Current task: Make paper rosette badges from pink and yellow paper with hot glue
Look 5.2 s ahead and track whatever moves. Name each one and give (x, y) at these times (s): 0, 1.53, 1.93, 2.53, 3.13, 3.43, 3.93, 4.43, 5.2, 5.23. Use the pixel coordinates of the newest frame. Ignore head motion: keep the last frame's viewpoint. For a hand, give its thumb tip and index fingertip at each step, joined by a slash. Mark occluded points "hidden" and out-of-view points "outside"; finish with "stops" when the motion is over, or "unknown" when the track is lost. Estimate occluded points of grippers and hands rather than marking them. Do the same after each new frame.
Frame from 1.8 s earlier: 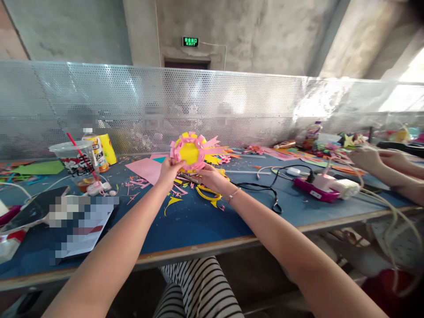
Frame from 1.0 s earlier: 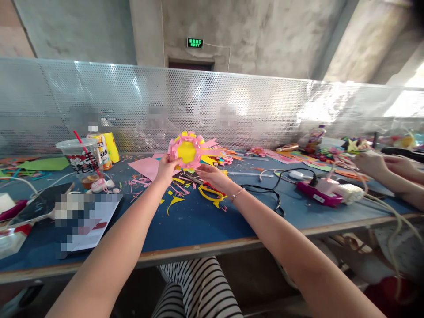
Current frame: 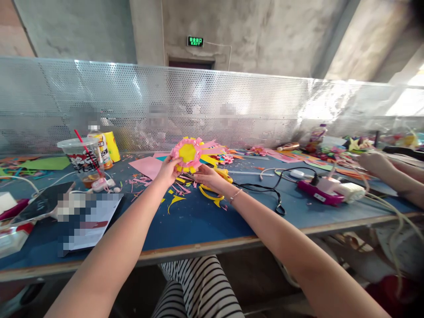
pink and yellow paper rosette: (187, 154) (176, 172) (178, 173) (181, 172) (180, 168) stops
yellow hot glue gun: (210, 161) (217, 172) (213, 168) (206, 162) (203, 168) (202, 168) (200, 167) (200, 166) (200, 171) (200, 171)
left hand: (183, 159)/(178, 156) (178, 170)/(172, 164) (182, 182)/(181, 174) (181, 171)/(184, 168) (179, 162)/(182, 163) stops
right hand: (194, 176)/(193, 167) (223, 178)/(222, 180) unknown

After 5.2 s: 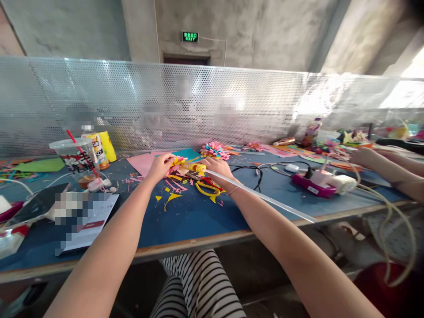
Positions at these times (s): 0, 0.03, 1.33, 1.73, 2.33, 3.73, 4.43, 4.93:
pink and yellow paper rosette: (176, 166) (176, 166) hidden (175, 171) (175, 170) (175, 165) (184, 186) (185, 187)
yellow hot glue gun: (196, 168) (196, 168) (210, 166) hidden hidden (225, 164) (233, 170) (233, 170)
right hand: (202, 167)/(201, 164) (202, 167)/(201, 164) (215, 167)/(212, 165) unknown

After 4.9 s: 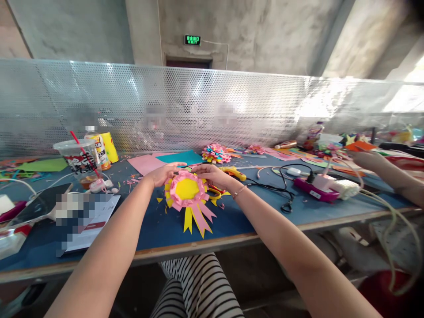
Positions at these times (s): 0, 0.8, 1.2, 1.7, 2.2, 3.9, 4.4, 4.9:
pink and yellow paper rosette: (187, 189) (193, 174) (193, 176) (194, 174) (189, 176) (179, 192) stops
red and yellow scissors: (214, 190) (214, 190) (214, 190) (214, 190) (214, 190) (202, 170) (211, 159) (207, 161)
pink paper sheet: (145, 164) (145, 164) (145, 164) (145, 164) (145, 164) (141, 141) (154, 150) (167, 160)
left hand: (183, 170)/(187, 165) (186, 170)/(187, 159) (188, 168)/(188, 158) (186, 169)/(185, 163) (183, 170)/(180, 167) (140, 152)/(142, 149) unknown
right hand: (197, 177)/(192, 172) (203, 165)/(204, 156) (200, 165)/(200, 154) unknown

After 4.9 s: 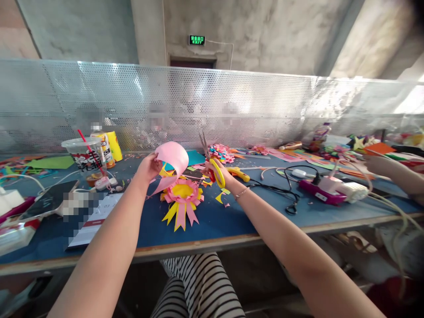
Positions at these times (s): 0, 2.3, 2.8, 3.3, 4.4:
red and yellow scissors: (211, 161) (220, 160) hidden hidden (204, 170)
pink paper sheet: (171, 159) (162, 139) (163, 140) (149, 128) (165, 129)
left hand: (159, 153)/(160, 151) (156, 154)/(157, 156) (158, 154)/(159, 157) (149, 151)/(152, 153) (153, 149)/(153, 147)
right hand: (204, 160)/(207, 165) (222, 149)/(207, 156) unknown

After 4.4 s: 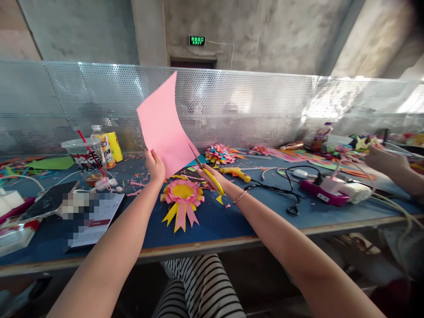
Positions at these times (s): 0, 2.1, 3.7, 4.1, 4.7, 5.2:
pink paper sheet: (165, 129) (165, 134) hidden (175, 149) (171, 144) (174, 142)

